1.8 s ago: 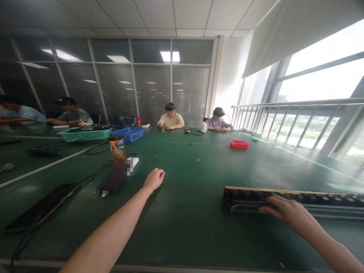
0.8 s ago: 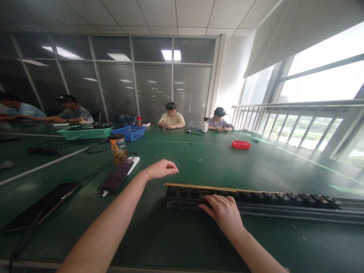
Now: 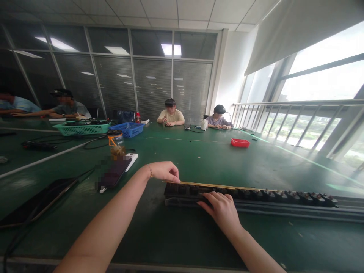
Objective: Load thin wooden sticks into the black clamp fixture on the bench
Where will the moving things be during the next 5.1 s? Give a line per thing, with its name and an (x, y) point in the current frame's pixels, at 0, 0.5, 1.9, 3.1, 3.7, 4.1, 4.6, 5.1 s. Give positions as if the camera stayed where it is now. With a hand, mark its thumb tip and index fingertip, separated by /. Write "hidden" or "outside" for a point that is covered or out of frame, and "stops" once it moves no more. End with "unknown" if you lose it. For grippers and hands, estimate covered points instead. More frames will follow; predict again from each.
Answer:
thin wooden stick: (219, 187) (219, 185) (205, 177) stops
thin wooden stick: hidden (210, 186) (210, 186) (196, 176) stops
thin wooden stick: hidden hidden (201, 185) (201, 185) (202, 185) (190, 175) stops
left hand: (179, 183)/(177, 183) (179, 182)/(177, 182) (180, 178)/(178, 178) (171, 175)/(170, 175) (181, 184)/(181, 185) (174, 174)/(175, 176) (170, 174)/(168, 170) (166, 178)/(166, 172)

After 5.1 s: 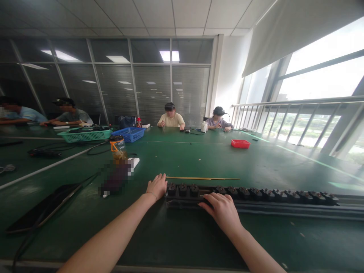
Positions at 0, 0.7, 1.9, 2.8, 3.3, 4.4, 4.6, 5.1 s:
long black clamp fixture: (254, 202) (287, 202) (304, 207) stops
thin wooden stick: (204, 178) (204, 178) (204, 178) (203, 176) (274, 178) (300, 194) stops
thin wooden stick: (196, 178) (196, 178) (196, 178) (195, 175) (266, 177) hidden hidden hidden
thin wooden stick: (189, 178) (189, 178) (189, 178) (188, 177) (261, 181) hidden hidden hidden
right hand: (202, 202)/(204, 198) (248, 206)/(249, 201) unknown

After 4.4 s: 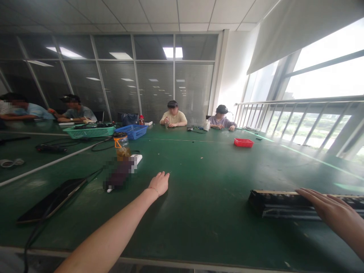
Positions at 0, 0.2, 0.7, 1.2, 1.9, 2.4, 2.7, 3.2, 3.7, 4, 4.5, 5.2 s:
long black clamp fixture: (313, 207) (313, 207) (313, 207) (293, 205) (263, 203) (260, 202) stops
thin wooden stick: (307, 193) (308, 194) (310, 194) (310, 194) (310, 194) (310, 194) (222, 186) (221, 185) (204, 170) (204, 173) stops
thin wooden stick: hidden hidden hidden hidden hidden hidden hidden (214, 186) (214, 186) (214, 186) (215, 186) (208, 168)
left hand: (167, 179)/(169, 174) (167, 179)/(169, 174) (168, 179)/(169, 174) (166, 180)/(169, 175) (168, 178)/(170, 177) (183, 177)/(182, 178) (188, 183)/(183, 183) (185, 180)/(182, 181) (176, 168)/(175, 171) (174, 173)/(174, 175) (186, 182)/(184, 182) (183, 171)/(180, 171)
right hand: (314, 207)/(296, 191) (316, 208)/(296, 190) (315, 209)/(308, 189) unknown

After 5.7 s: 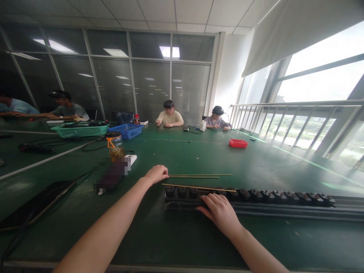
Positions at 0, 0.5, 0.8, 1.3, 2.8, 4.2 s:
thin wooden stick: (200, 187) (199, 188) (200, 189) (188, 172) (184, 178) (184, 178)
left hand: (168, 177)/(166, 178) (178, 183)/(178, 182) (178, 188)/(178, 188) (170, 174)/(170, 174) (165, 176)/(168, 175) (157, 166)/(159, 150)

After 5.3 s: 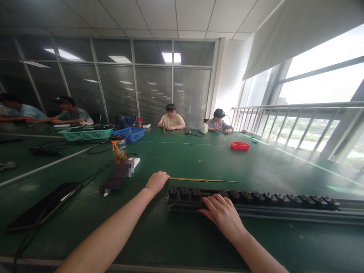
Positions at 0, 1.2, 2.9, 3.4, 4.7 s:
long black clamp fixture: (256, 206) (312, 207) (309, 209) stops
thin wooden stick: (203, 180) (203, 180) (200, 179) (258, 161) (311, 195)
thin wooden stick: (196, 180) (196, 180) (192, 179) (254, 163) hidden
thin wooden stick: (188, 180) (188, 180) (183, 181) (248, 166) hidden
left hand: (168, 178)/(171, 180) (167, 178)/(170, 179) (162, 172)/(164, 173) (164, 173)/(164, 176) (167, 174)/(167, 179)
right hand: (203, 208)/(204, 200) (306, 217)/(303, 209) (184, 185)/(185, 179) (267, 168)/(249, 159) (323, 210)/(301, 190)

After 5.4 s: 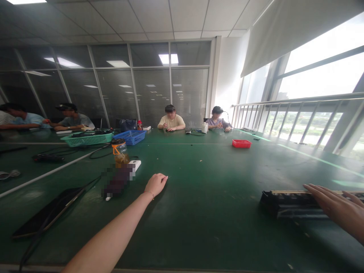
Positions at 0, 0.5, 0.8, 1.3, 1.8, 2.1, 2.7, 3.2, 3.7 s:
long black clamp fixture: (316, 206) (315, 203) (315, 202) (282, 201) (252, 201) stops
thin wooden stick: (313, 193) (313, 193) (313, 193) (313, 193) (313, 193) (313, 193) (313, 193) (222, 188) (227, 181)
left hand: (168, 177)/(167, 181) (168, 177)/(168, 181) (167, 176)/(167, 181) (166, 177)/(166, 182) (165, 177)/(166, 182) (171, 173)/(172, 175) (180, 188)/(182, 186) (181, 187)/(183, 185) (180, 173)/(182, 176)

